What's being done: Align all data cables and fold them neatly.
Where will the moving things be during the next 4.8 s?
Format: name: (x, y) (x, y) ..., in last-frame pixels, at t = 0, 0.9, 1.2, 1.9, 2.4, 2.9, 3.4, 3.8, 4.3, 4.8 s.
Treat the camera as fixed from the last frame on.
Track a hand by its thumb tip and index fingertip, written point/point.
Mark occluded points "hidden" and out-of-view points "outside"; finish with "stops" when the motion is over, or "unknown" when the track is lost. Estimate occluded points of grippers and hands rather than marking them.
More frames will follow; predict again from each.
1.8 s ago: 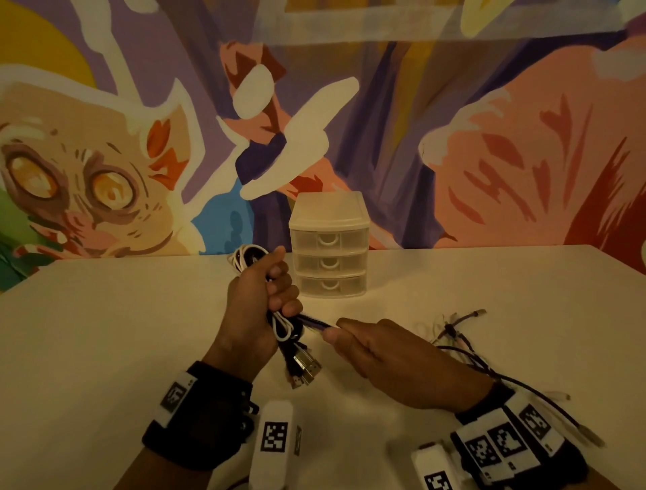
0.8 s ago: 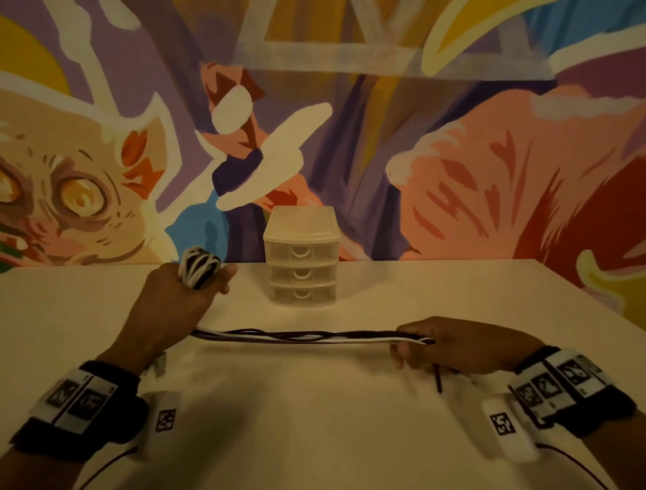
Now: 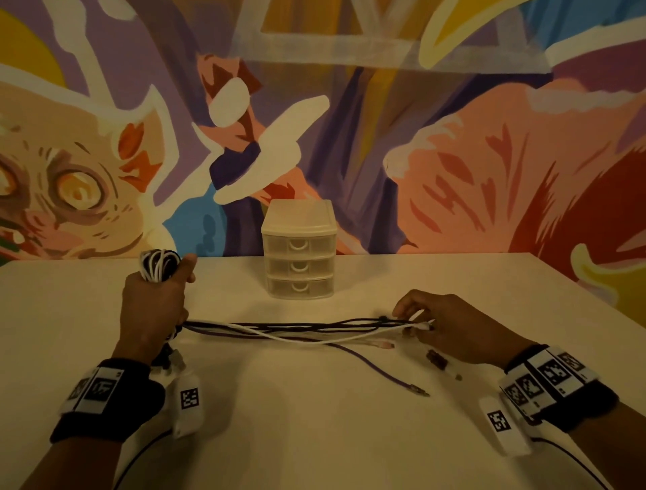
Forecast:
bundle of black and white data cables: (180, 315) (169, 321) (157, 322) (157, 318) (141, 307) (185, 303) (237, 305) (241, 311) (252, 308) (260, 299)
left hand: (191, 252)/(189, 280) (180, 255)/(178, 284) (168, 255)/(167, 284) (167, 253)/(165, 280) (137, 243)/(128, 267) (182, 240)/(178, 264) (227, 245)/(226, 267) (233, 252)/(229, 274) (238, 246)/(240, 267) (272, 246)/(270, 281)
right hand: (409, 336)/(393, 320) (376, 402)/(362, 372) (421, 381)/(424, 385) (355, 339)/(349, 306) (237, 339)/(256, 346) (410, 330)/(430, 335) (355, 343)/(351, 281) (278, 328)/(280, 332) (291, 333)/(291, 315) (309, 352)/(313, 348)

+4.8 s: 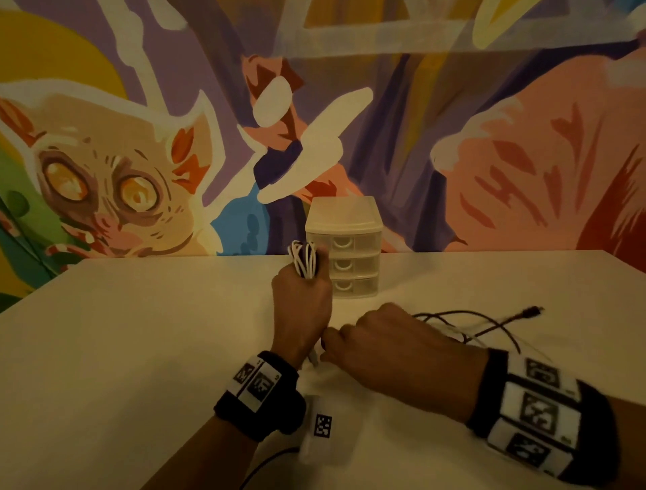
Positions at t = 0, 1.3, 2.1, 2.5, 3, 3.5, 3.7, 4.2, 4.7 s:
bundle of black and white data cables: (308, 298) (352, 339) (350, 335) (359, 327) (341, 319) (332, 317) (333, 307) (329, 297) (315, 295)
left hand: (319, 244)/(317, 280) (376, 364)/(394, 330) (395, 300)/(394, 326) (360, 266)/(385, 321) (345, 257)/(356, 320) (327, 251)/(348, 312) (322, 252)/(347, 307) (327, 250)/(342, 311) (304, 239)/(321, 291)
right hand: (358, 354)/(363, 350) (364, 309)/(381, 308) (374, 291)/(385, 304) (370, 259)/(381, 290) (360, 255)/(360, 258) (365, 287)/(351, 263) (352, 296)/(344, 273) (348, 242)/(351, 266) (332, 241)/(329, 234)

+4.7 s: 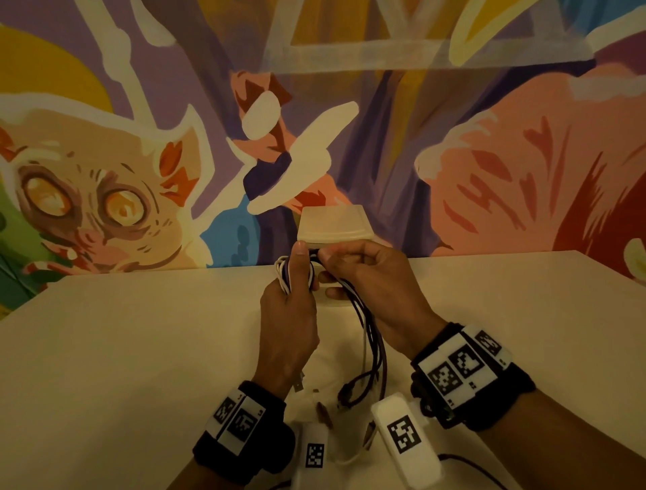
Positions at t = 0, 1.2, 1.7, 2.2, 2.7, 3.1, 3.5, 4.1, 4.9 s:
bundle of black and white data cables: (313, 303) (304, 317) (295, 314) (292, 318) (300, 322) (282, 315) (266, 312) (262, 313) (285, 330)
left hand: (300, 248)/(318, 298) (295, 246)/(319, 288) (269, 240)/(296, 278) (292, 242)/(304, 275) (298, 254)/(312, 280) (279, 242)/(288, 275) (254, 240)/(263, 272) (251, 241)/(269, 284) (290, 246)/(297, 297)
right hand: (327, 250)/(324, 243) (306, 316)/(317, 294) (314, 326)/(320, 320) (291, 325)/(329, 353) (301, 346)/(321, 364) (336, 340)/(346, 354) (323, 331)/(326, 340) (319, 353)/(306, 308) (312, 358)/(298, 342)

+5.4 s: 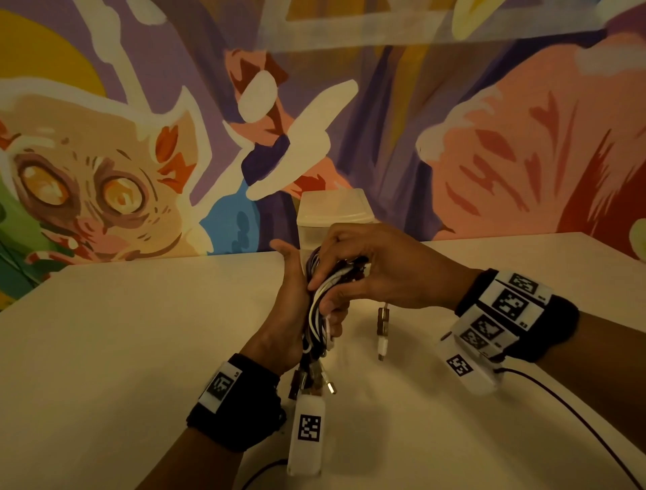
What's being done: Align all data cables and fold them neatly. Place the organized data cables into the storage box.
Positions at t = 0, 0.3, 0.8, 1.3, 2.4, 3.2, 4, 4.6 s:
bundle of black and white data cables: (318, 315) (324, 309) (333, 317) (319, 310) (321, 301) (320, 303) (317, 297) (333, 312)
left hand: (287, 240)/(355, 283) (305, 238)/(362, 270) (362, 329)/(369, 304) (333, 323)/(341, 311) (340, 254)/(347, 290) (341, 259)/(348, 287) (335, 259)/(348, 254) (350, 267)/(361, 265)
right hand: (327, 300)/(314, 282) (335, 290)/(326, 273) (341, 276)/(338, 268) (342, 281)/(330, 250) (360, 261)/(359, 238) (342, 286)/(349, 264) (340, 295)/(329, 316) (332, 309)/(311, 317)

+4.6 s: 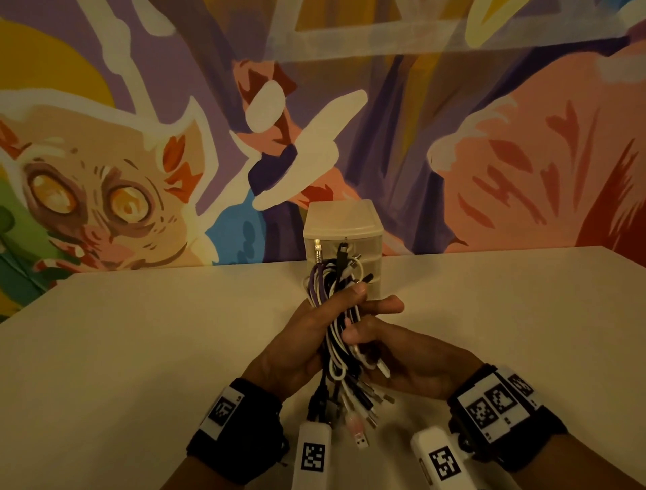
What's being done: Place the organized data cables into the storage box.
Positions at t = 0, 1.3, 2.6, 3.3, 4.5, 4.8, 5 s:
bundle of black and white data cables: (339, 333) (375, 324) (431, 314) (444, 311) (422, 256) (362, 254) (343, 264)
translucent plastic drawer: (348, 248) (348, 248) (348, 248) (353, 256) (372, 287) (370, 291) (362, 293)
left hand: (358, 286)/(370, 283) (380, 277)/(376, 289) (364, 293)/(348, 259) (334, 242)/(335, 240) (324, 270)/(341, 270) stops
right hand: (339, 332)/(316, 338) (358, 335)/(351, 346) (412, 297)/(421, 310) (427, 289)/(434, 303) (405, 272)/(396, 255) (373, 267)/(380, 271) (361, 284)/(371, 286)

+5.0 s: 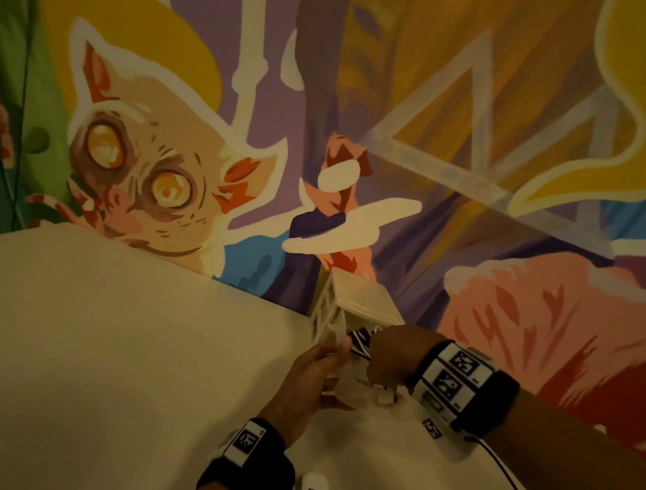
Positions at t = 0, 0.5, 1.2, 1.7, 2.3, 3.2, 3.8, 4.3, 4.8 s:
bundle of black and white data cables: (365, 343) (360, 336) (366, 342) (367, 347) (370, 353) (367, 370) (371, 352) stops
translucent plastic drawer: (365, 376) (367, 376) (373, 376) (367, 375) (371, 380) (367, 395) (376, 369) stops
left hand: (351, 340)/(358, 346) (349, 342)/(354, 347) (347, 312)/(351, 345) (354, 319)/(340, 352) (348, 319)/(346, 346) (372, 345)/(353, 360) (365, 329)/(363, 342) (352, 306)/(357, 336) (366, 336)/(362, 337)
right hand: (377, 370)/(383, 375) (361, 361)/(368, 359) (350, 351)/(352, 349) (343, 361)/(348, 356) (362, 349)/(376, 365) (376, 375)/(381, 360) (383, 338)/(391, 338) (386, 352)/(385, 336) (395, 336)/(395, 347)

